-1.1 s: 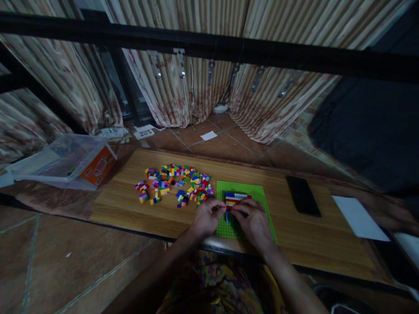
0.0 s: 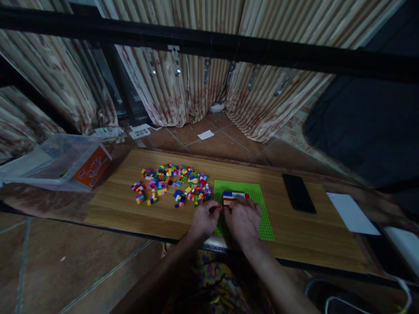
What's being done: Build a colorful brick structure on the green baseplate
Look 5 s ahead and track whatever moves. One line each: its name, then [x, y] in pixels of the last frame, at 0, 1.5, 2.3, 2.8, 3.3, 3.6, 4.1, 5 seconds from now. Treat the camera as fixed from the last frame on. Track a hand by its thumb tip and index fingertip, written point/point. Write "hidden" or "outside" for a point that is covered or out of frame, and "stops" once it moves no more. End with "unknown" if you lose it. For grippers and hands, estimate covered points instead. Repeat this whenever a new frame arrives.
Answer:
small red brick: [224, 207] [236, 206] [236, 206] [236, 206] [235, 206] [235, 206] hidden hidden
left hand: [219, 209]/[223, 210] [231, 209]/[236, 210] [231, 209]/[235, 209] [231, 210]/[236, 210] [232, 210]/[236, 210] [231, 209]/[235, 212] [230, 210]/[231, 208] [201, 224]/[204, 224]
right hand: [228, 207]/[231, 210] [239, 204]/[237, 206] [238, 206]/[237, 207] [239, 205]/[237, 208] [238, 206]/[236, 208] [238, 206]/[237, 207] [238, 207]/[236, 209] [213, 202]/[207, 199]

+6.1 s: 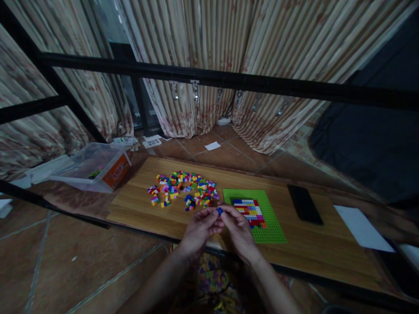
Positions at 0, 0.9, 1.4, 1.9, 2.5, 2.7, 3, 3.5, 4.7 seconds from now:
small blue brick: [220, 211] [236, 225] [245, 232] [240, 225] [237, 218] [237, 218] hidden hidden hidden
left hand: [220, 212]/[221, 213] [196, 210]/[197, 210] [215, 221]/[217, 220] [240, 227]/[239, 230] [235, 217]/[238, 223] [234, 216]/[238, 219] [236, 216]/[239, 219] [235, 215]/[235, 221] [239, 216]/[236, 223]
right hand: [223, 214]/[218, 209] [235, 240]/[233, 238] [247, 234]/[247, 227] [242, 235]/[241, 224] [271, 214]/[271, 210] [267, 215]/[266, 210] [264, 217]/[263, 212] [262, 221]/[261, 214] [262, 223]/[261, 215]

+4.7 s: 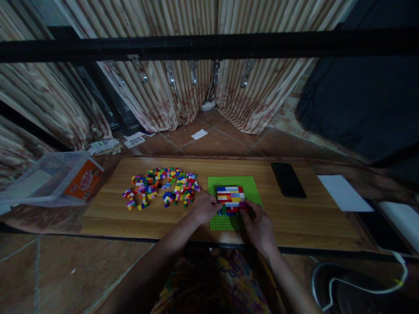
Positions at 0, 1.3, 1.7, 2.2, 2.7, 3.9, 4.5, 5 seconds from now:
small dark blue brick: hidden hidden hidden hidden [164, 198] [216, 206] stops
left hand: [220, 205]/[218, 213] [215, 204]/[218, 211] [185, 210]/[190, 213] [158, 208]/[164, 200] [161, 203]/[165, 197] [214, 209]/[218, 204] [214, 208]/[217, 203] [213, 207]/[216, 208]

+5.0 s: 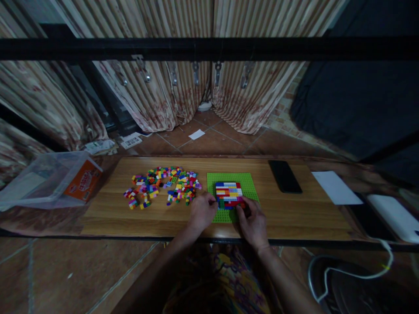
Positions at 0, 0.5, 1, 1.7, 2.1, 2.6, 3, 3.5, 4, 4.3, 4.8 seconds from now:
small purple-blue brick: hidden hidden hidden [166, 206] [189, 205] [217, 205] stops
left hand: [215, 204]/[218, 204] [219, 203]/[217, 203] [219, 202]/[218, 206] [166, 209]/[168, 206] [192, 214]/[195, 213] [217, 211]/[219, 210] [219, 209]/[218, 209] [219, 210]/[218, 209] [216, 205]/[218, 207] stops

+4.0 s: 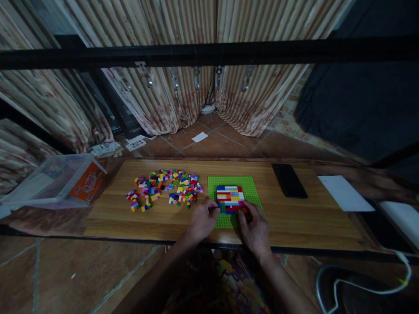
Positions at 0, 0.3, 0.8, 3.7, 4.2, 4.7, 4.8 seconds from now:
left hand: [217, 209]/[219, 211] [218, 210]/[219, 210] [218, 209]/[219, 212] [208, 229]/[212, 230] [163, 275]/[161, 286] [143, 288]/[151, 281] [144, 290]/[151, 280]
right hand: [241, 211]/[242, 202] [241, 211]/[242, 202] [244, 210]/[242, 203] [226, 204]/[224, 197] [223, 200]/[222, 195] [182, 193]/[178, 191] [180, 192]/[176, 191]

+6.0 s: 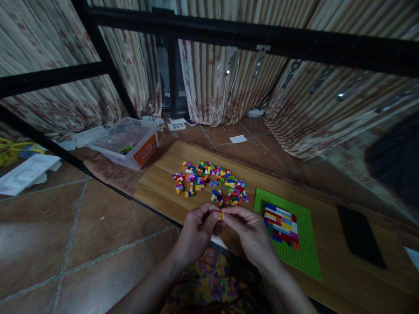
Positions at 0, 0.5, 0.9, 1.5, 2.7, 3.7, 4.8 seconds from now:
small lime green brick: hidden hidden hidden [221, 181] [232, 224] hidden hidden
left hand: [224, 213]/[224, 219] [210, 212]/[207, 216] [209, 211]/[210, 210] [211, 204]/[213, 203] [209, 206]/[213, 202] [188, 201]/[193, 197] [188, 203]/[193, 191]
right hand: [223, 216]/[221, 211] [229, 212]/[222, 209] [225, 189]/[217, 185] [220, 183]/[218, 179] [234, 226]/[228, 221] [204, 191]/[200, 189] [197, 186]/[198, 176]

